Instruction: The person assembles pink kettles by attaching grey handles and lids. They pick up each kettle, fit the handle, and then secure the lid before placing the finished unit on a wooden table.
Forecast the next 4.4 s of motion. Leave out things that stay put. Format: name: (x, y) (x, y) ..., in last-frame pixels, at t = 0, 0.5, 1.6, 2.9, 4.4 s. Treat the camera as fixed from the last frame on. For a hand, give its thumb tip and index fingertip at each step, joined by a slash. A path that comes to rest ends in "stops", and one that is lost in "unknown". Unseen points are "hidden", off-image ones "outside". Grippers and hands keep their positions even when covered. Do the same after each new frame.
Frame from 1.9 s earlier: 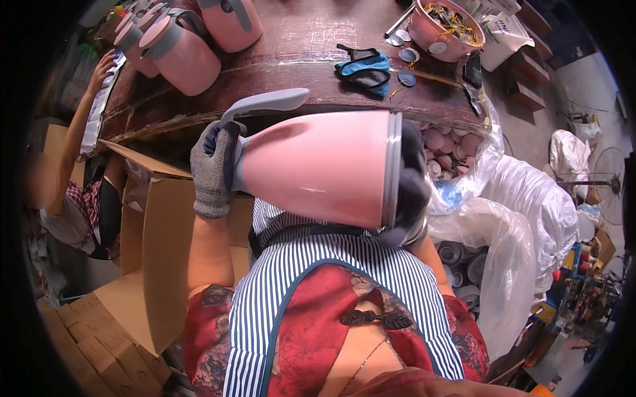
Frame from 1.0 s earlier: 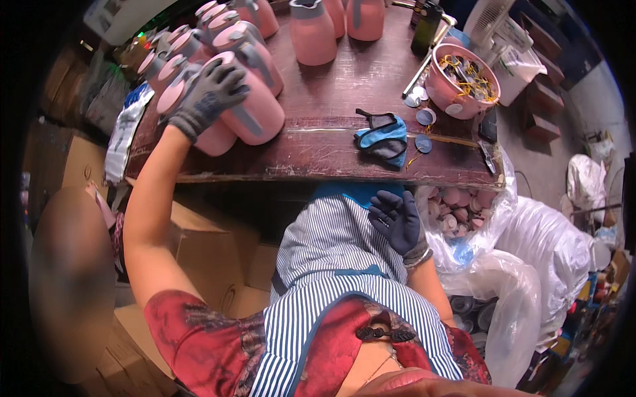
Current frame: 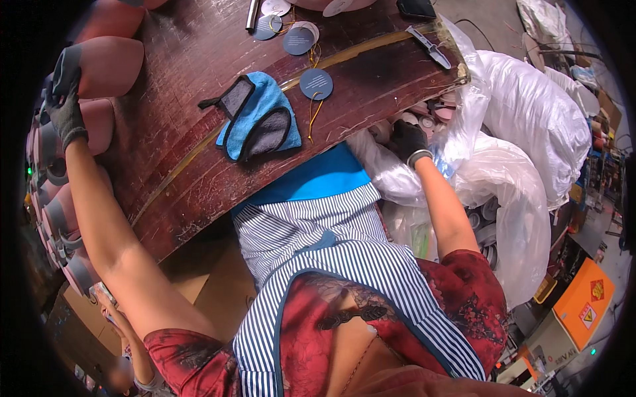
pink kettle with grey handle: (102, 67) (163, 232) (279, 258) (314, 266) (285, 265)
pink kettle lid: hidden (427, 139) (274, 381) (318, 316) (343, 227)
right hand: (392, 136)/(399, 127) (463, 156)/(466, 135) (280, 374)/(226, 354) (338, 301)/(285, 293) (321, 214)/(304, 183)

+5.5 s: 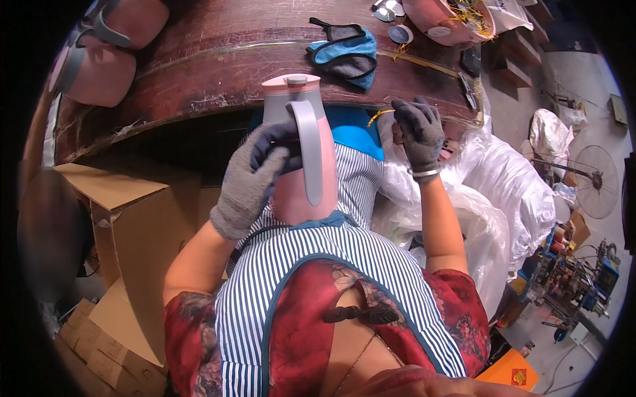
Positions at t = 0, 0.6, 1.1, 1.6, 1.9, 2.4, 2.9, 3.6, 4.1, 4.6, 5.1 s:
pink kettle with grey handle: (301, 154) (301, 146) (305, 150) (305, 150) (304, 143) (293, 137) (298, 142) (274, 133) (273, 169) (289, 170) (266, 132)
pink kettle lid: (291, 82) (296, 76) (302, 64) (304, 67) (305, 69) (268, 63) (261, 78) (211, 68) (204, 63) (195, 56) (180, 46)
round tag with gold string: (399, 117) (345, 140) (365, 125) (331, 94) (309, 75) (234, 86) (231, 89) (199, 109) (165, 135) (186, 109) hidden
left hand: (289, 152)/(294, 125) (303, 147)/(301, 126) (254, 115)/(284, 97) (283, 79)/(291, 51) (257, 109)/(272, 81) (215, 106)/(217, 102) (227, 98)/(229, 77) (233, 86)/(234, 64) (162, 134)/(166, 128) (178, 112)/(181, 109) (218, 106)/(230, 80)
right hand: (398, 119)/(397, 104) (331, 157)/(328, 131) (371, 132)/(370, 97) (324, 68)/(345, 37) (441, 208)/(454, 207) (431, 245)/(442, 246) (423, 219)/(432, 208) (400, 166)/(412, 151) (384, 270)/(418, 167) (371, 277)/(396, 190) (376, 121)/(326, 120)

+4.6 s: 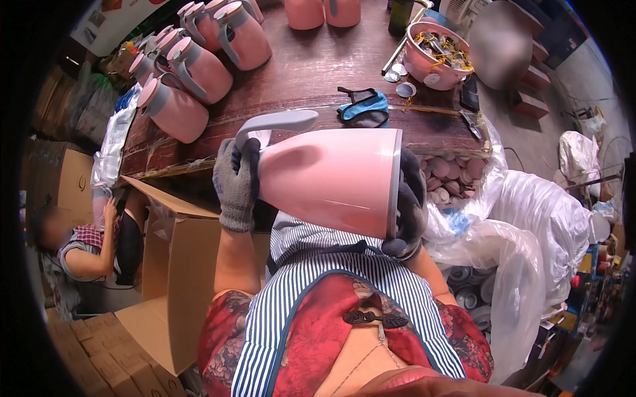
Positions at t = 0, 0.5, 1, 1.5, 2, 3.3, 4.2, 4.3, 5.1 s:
pink kettle with grey handle: (323, 182) (307, 156) (209, 89) stops
pink kettle with grey handle: (303, 12) (303, 12) (303, 12) outside (247, 97) (343, 212) (347, 205) (344, 210) (340, 193)
pink kettle lid: hidden hidden hidden hidden hidden (397, 192) (400, 186) (392, 201) (355, 145)
blue and grey cloth: (364, 107) (364, 107) (364, 107) (364, 107) (364, 107) (364, 107) (364, 107) (364, 107) (378, 109)
left hand: (252, 141)/(252, 142) (279, 135)/(286, 119) (184, 77)/(201, 55) outside (219, 78)/(224, 71) (332, 198)/(331, 170) (329, 173)/(344, 161) (330, 173)/(347, 164) (332, 181)/(333, 167)
right hand: (382, 252)/(387, 177) (391, 158)/(355, 163) (443, 186)/(427, 183) (435, 200)/(436, 201) (425, 205)/(436, 194) (378, 216)/(364, 158) (415, 252)/(382, 188) (414, 275)/(374, 211) (392, 109)/(402, 91)

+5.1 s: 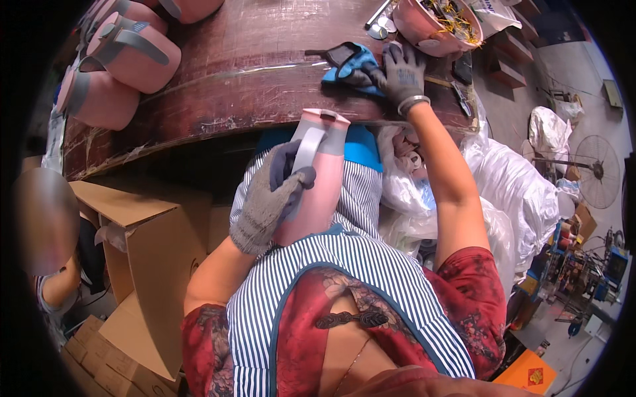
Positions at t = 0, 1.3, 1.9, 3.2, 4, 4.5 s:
pink kettle with grey handle: (311, 181) (310, 175) (306, 186) (312, 184) (312, 184) (324, 193)
round tag with gold string: hidden (365, 107) (348, 167) (332, 136) (306, 132) hidden
blue and grey cloth: (353, 69) (445, 73) stops
left hand: (303, 174)/(302, 151) (293, 173)/(295, 152) (289, 173)/(299, 153) (310, 135)/(323, 110) (277, 119)/(288, 92) (321, 145)/(331, 126)
right hand: (370, 70)/(384, 49) (364, 125)/(367, 101) (356, 167)/(354, 149) (341, 131)/(351, 100) (398, 272)/(411, 266) (414, 213)/(433, 198)

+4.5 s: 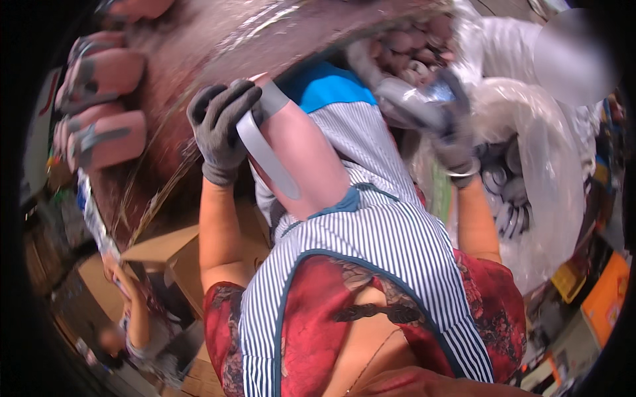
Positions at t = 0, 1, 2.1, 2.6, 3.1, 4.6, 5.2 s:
pink kettle with grey handle: (296, 151) (248, 174) (107, 193) hidden hidden (93, 216) (93, 216)
pink kettle with grey handle: hidden hidden (139, 1) (139, 1) hidden (307, 169) (299, 157)
pink kettle lid: hidden hidden hidden hidden hidden (335, 146) (347, 90)
round grey kettle base: (409, 101) (297, 157) hidden hidden hidden hidden hidden
left hand: (259, 110)/(255, 89) (173, 176)/(184, 173) (92, 189)/(84, 185) unknown
right hand: (419, 126)/(433, 99) (327, 230)/(275, 146) (339, 52)/(313, 65) (429, 81)/(427, 78) (404, 89)/(420, 75) (355, 185)/(275, 125) (327, 100)/(299, 65)

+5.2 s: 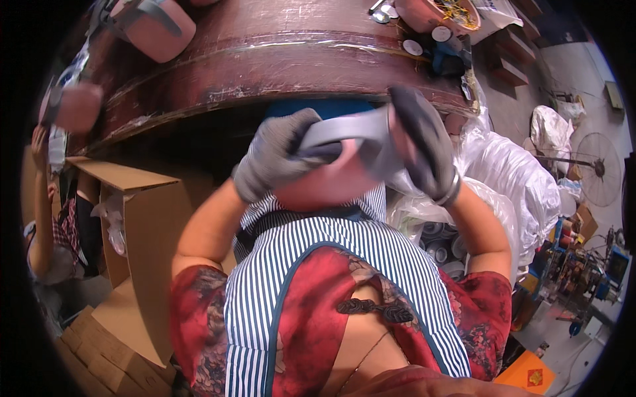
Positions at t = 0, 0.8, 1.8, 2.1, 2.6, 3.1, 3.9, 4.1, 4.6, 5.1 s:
pink kettle with grey handle: (333, 164) (330, 148) (314, 154) (315, 153) (319, 152) (325, 150) stops
pink kettle lid: (402, 137) (355, 85) (333, 85) (331, 83) (342, 86) stops
round tag with gold string: (412, 48) (412, 48) (349, 117) (353, 116) (359, 120) (367, 130) (373, 90) (364, 89) (339, 85) (315, 82)
left hand: (343, 165)/(334, 139) (329, 134)/(317, 129) (311, 143)/(312, 121) (318, 141)/(318, 116) (321, 143)/(319, 107) (301, 115)/(311, 110) (354, 100)/(364, 67) (346, 100)/(362, 67) (325, 81)/(350, 87) (306, 86)/(318, 84)
right hand: (394, 136)/(389, 100) (381, 68)/(374, 57) (362, 123)/(375, 100) (356, 128)/(373, 107) (362, 129)/(383, 117) (378, 137)/(387, 121) (368, 111)/(390, 86) (365, 105)/(389, 82) (420, 246)/(431, 244) (454, 234)/(464, 227)

